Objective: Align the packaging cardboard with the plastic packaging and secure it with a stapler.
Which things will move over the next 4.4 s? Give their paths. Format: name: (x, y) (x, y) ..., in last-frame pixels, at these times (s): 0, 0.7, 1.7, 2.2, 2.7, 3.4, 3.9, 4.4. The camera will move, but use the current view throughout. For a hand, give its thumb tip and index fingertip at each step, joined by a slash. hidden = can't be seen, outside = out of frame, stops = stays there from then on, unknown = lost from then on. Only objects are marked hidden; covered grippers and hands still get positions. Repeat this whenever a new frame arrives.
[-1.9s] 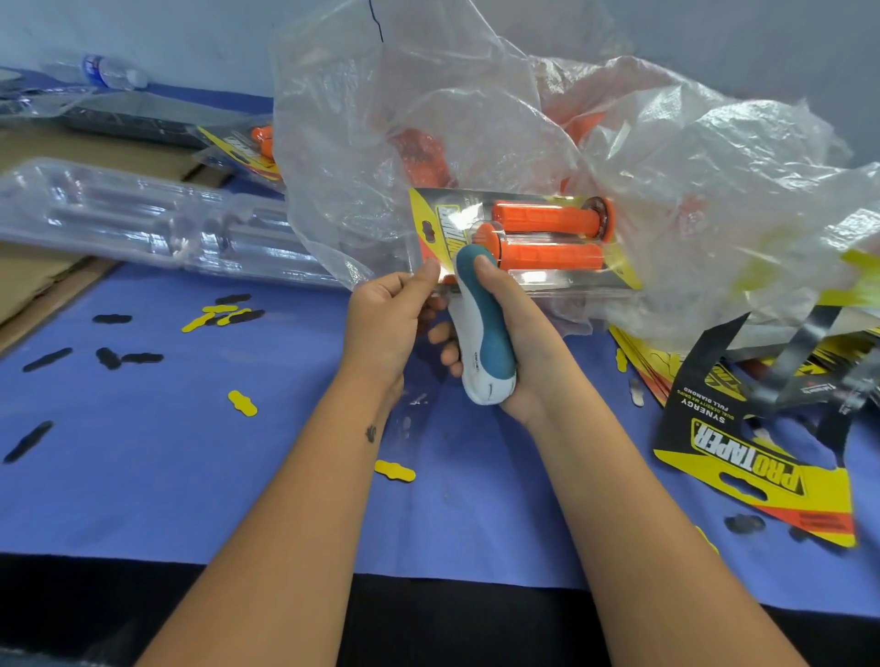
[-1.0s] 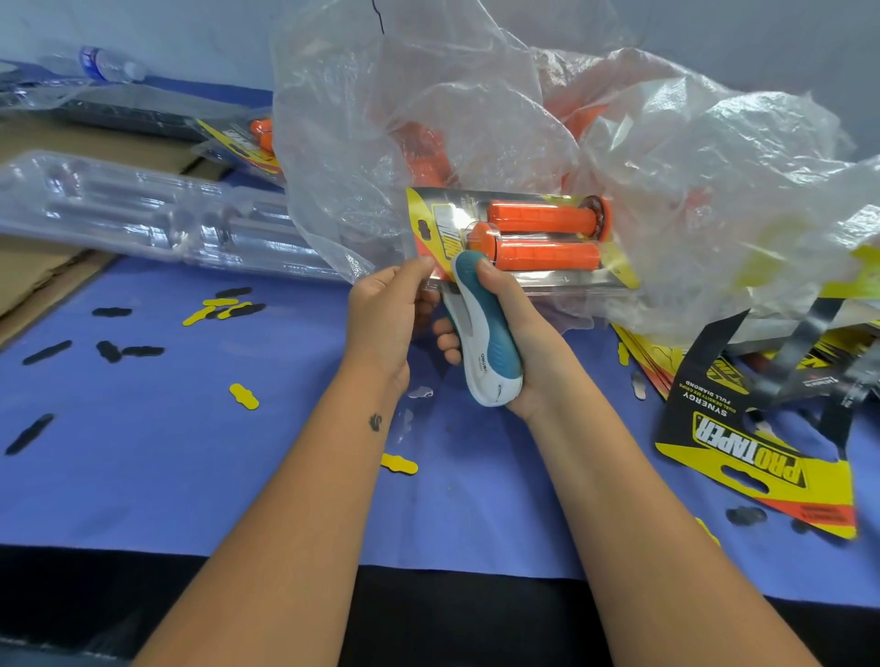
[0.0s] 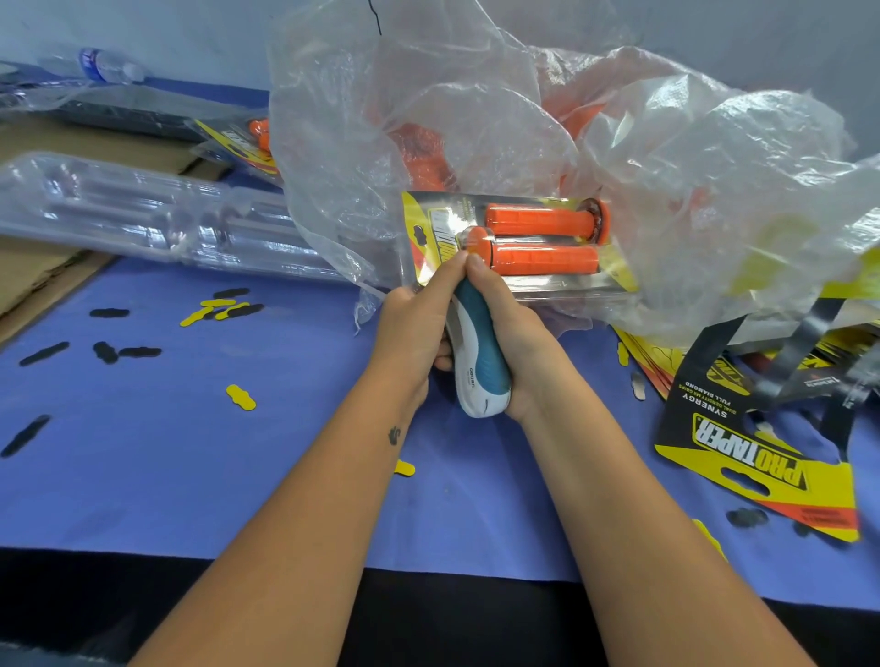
teal and white stapler: (477, 344) (469, 346) (460, 367) (477, 359) (505, 301) (512, 319) stops
blister pack of orange grips with card: (521, 243) (520, 245) (512, 246) (471, 177) (446, 225) (420, 146) (436, 232) (458, 254)
left hand: (464, 250)/(462, 295) (490, 261)/(485, 274) (435, 268)/(427, 285) (407, 235)/(421, 224) (430, 266)/(443, 266) (431, 242)/(463, 235) (453, 261)/(486, 273) (311, 230)/(368, 217)
right hand: (451, 259)/(431, 302) (451, 265)/(438, 305) (419, 312)/(410, 356) (469, 311)/(431, 336) (510, 277)/(527, 264) (474, 279)/(474, 327) (511, 262)/(532, 242) (580, 265)/(565, 231)

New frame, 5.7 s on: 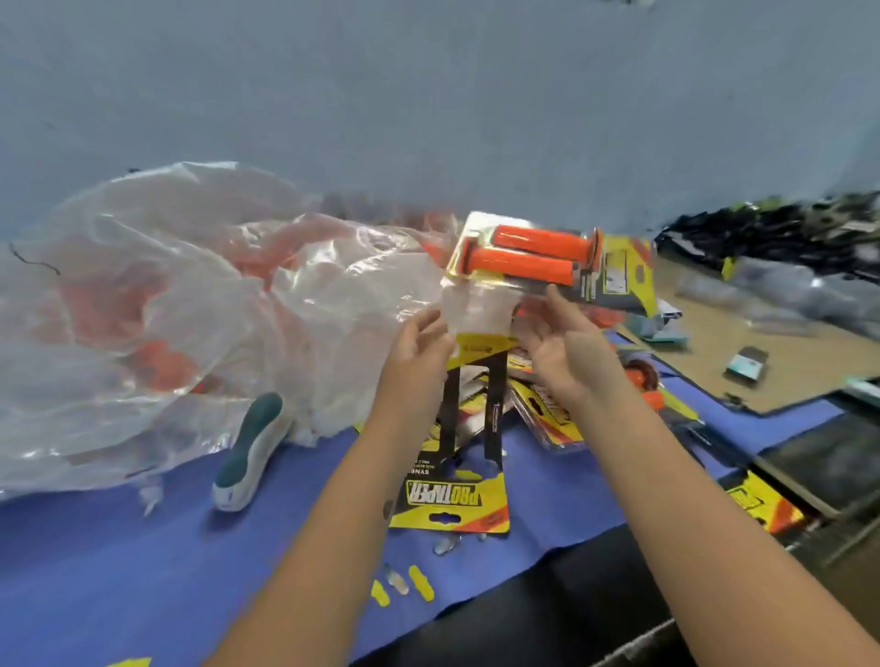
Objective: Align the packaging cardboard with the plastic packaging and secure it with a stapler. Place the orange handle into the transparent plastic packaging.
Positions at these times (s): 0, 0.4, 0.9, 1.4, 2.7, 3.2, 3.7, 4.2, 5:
blister pack of orange grips with card: (553, 264) (553, 297) stops
black and yellow cardboard insert: (461, 443) (439, 525) (512, 485) (538, 485) stops
left hand: (446, 331)/(448, 306) (376, 420)/(403, 410) (327, 479)/(350, 472) (9, 504)/(28, 479) outside/(8, 510) (63, 474)/(30, 524) (70, 464)/(11, 536) outside (24, 502)/(36, 477)
right hand: (541, 295)/(530, 290) (431, 399)/(433, 378) (410, 431)/(406, 446) (93, 494)/(88, 504) (120, 489)/(126, 484) (124, 479)/(133, 488) (136, 461)/(126, 452) (105, 485)/(97, 464) (57, 492)/(81, 444)

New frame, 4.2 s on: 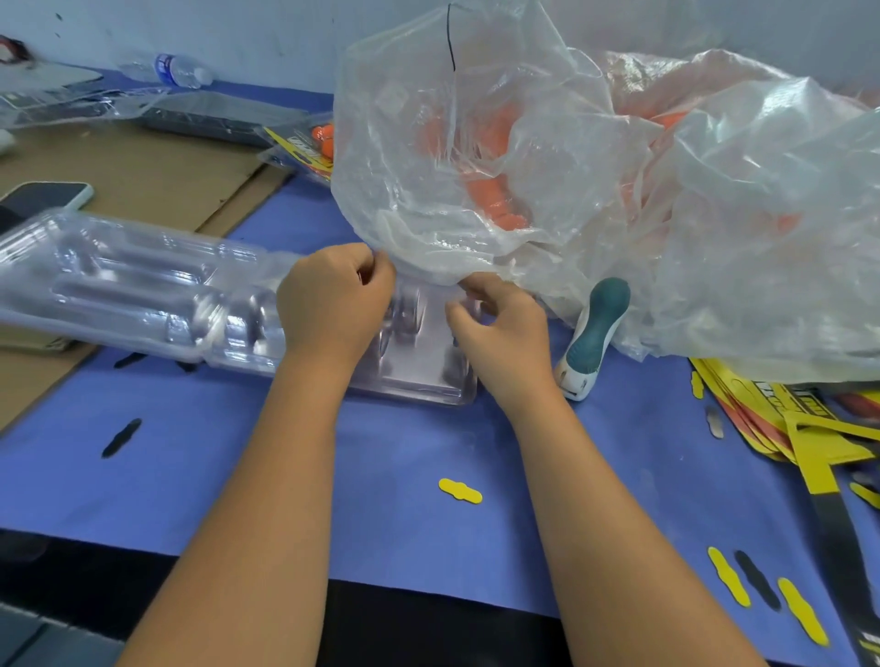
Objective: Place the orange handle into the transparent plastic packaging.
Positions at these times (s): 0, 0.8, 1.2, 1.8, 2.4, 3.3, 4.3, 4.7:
stack of clear plastic clamshells: (231, 309) (236, 312) (240, 304) (264, 311) (260, 315) (277, 266) (284, 216) (284, 216)
single clear plastic clamshell: hidden hidden (249, 267) (272, 263) (298, 201) (355, 190) (347, 245) (365, 299)
left hand: (375, 251)/(358, 293) (389, 295)/(400, 276) (388, 266)/(396, 245) (443, 243)/(461, 240) (385, 280)/(386, 273) (410, 301)/(383, 257) (374, 323)/(362, 323) (360, 349)/(356, 375)
right hand: (452, 307)/(447, 284) (426, 296)/(446, 259) (480, 301)/(498, 225) (512, 265)/(508, 287) (574, 252)/(556, 271) (515, 262)/(504, 272) (549, 285)/(589, 269) (595, 333)/(661, 307)

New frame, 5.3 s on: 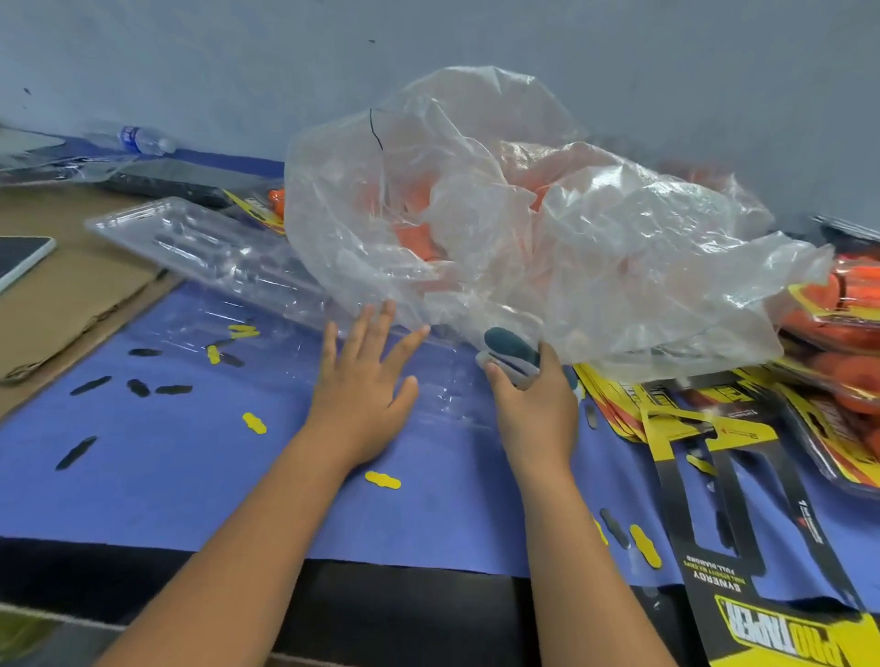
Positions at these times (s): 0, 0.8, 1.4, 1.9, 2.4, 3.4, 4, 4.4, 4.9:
single clear plastic clamshell: (309, 358) (308, 372) (303, 365) (295, 362) (291, 362) (297, 365) (296, 348) stops
orange handle grip: hidden hidden hidden (479, 287) (440, 341) (444, 328) (425, 330) (419, 338) (419, 358)
left hand: (409, 373)/(421, 320) (421, 346)/(410, 355) (419, 343)/(411, 347) (403, 329)/(410, 334) (360, 318)/(380, 313) (443, 403)/(425, 284) (437, 379)/(407, 285) (423, 348)/(407, 317) (408, 344)/(407, 327)
right hand: (492, 355)/(526, 338) (474, 297)/(470, 295) (431, 267)/(431, 264) (521, 281)/(507, 285) (498, 320)/(499, 343) (493, 332)/(493, 327) (472, 339)/(475, 345) (464, 343)/(469, 353) (465, 340)/(476, 373)

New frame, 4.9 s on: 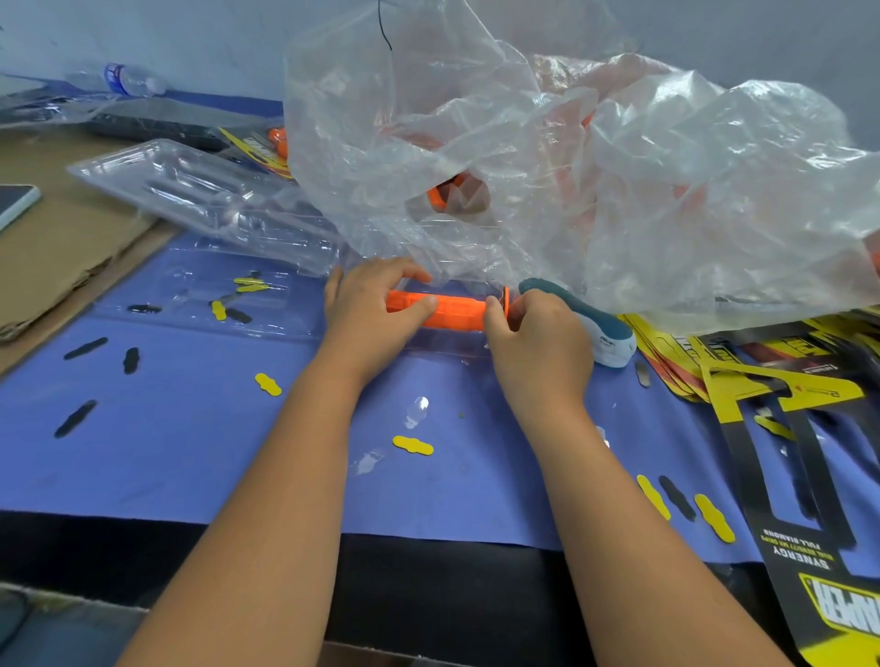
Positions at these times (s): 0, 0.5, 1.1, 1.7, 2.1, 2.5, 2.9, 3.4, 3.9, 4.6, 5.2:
single clear plastic clamshell: (305, 303) (331, 316) stops
orange handle grip: (448, 311) (438, 308) (438, 310) (472, 357) stops
translucent plastic bag of orange grips: (712, 197) (712, 197) (712, 197) (705, 187) (694, 182) (689, 189) (683, 197) (685, 189) (683, 191) (685, 198) (687, 188)
left hand: (434, 295)/(431, 277) (342, 252)/(367, 238) (468, 307)/(478, 286) (687, 339)/(695, 340) (623, 205)/(641, 164) (637, 198)/(652, 182) (592, 217)/(606, 190) (578, 228)/(590, 201) (577, 229)/(586, 204) (585, 233)/(590, 206) (585, 231)/(590, 202)
right hand: (500, 290)/(511, 327) (494, 300)/(506, 324) (499, 289)/(508, 331) (762, 241)/(760, 247) (748, 228)/(725, 192) (608, 262)/(593, 260) unknown

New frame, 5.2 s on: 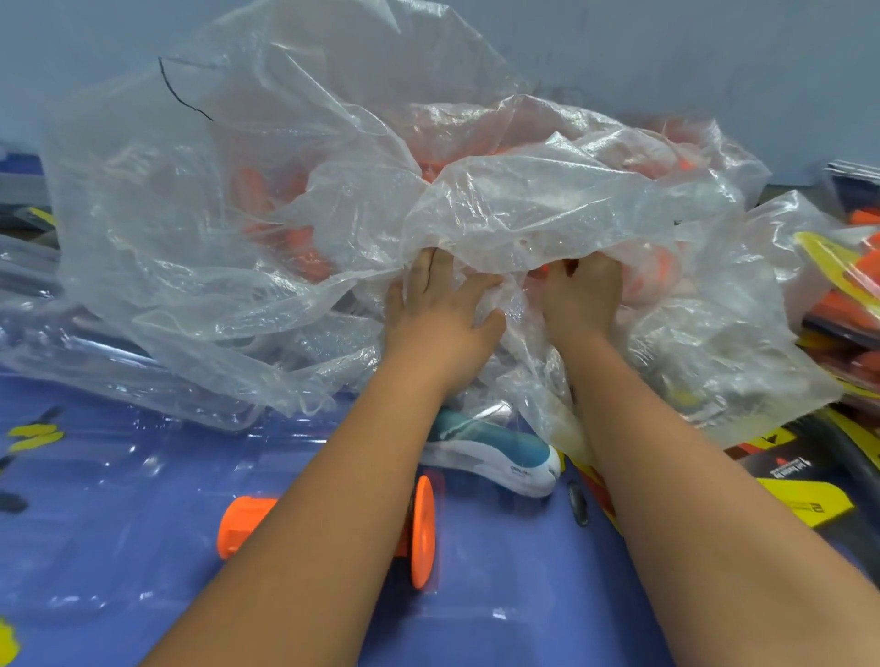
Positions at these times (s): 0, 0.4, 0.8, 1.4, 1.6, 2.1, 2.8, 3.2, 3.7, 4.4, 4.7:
black and yellow cardboard insert: (818, 516) (818, 516) (818, 516) (818, 516) (818, 516) (818, 516) (818, 516) (818, 516) (818, 516) (818, 516) (727, 588)
single clear plastic clamshell: (144, 516) (144, 516) (144, 516) (144, 516) (144, 516) (131, 528) (137, 498) (132, 500) (133, 498) (94, 516) (94, 516)
orange handle grip: (553, 271) (611, 276) (339, 329) (215, 374) (229, 375) (321, 360) (290, 437) (294, 431) (282, 432) stops
translucent plastic bag of orange grips: (605, 241) (629, 272) stops
left hand: (494, 306)/(496, 266) (472, 248)/(503, 249) (305, 386)/(245, 285) (96, 360)/(111, 311) (113, 367)/(142, 348) (215, 455)/(245, 413) (159, 409)/(197, 380) (227, 419)/(234, 375) (215, 435)/(229, 394) (535, 536)/(567, 504) (819, 660)/(727, 561)
right hand: (557, 262)/(540, 272) (643, 282)/(681, 269) (308, 357)/(304, 340) (338, 424)/(323, 376) (285, 434)/(323, 337) (372, 384)/(389, 327) (338, 439)/(350, 392) (357, 430)/(365, 387) (357, 418)/(354, 383) (557, 372)/(536, 363) (796, 468)/(770, 442)

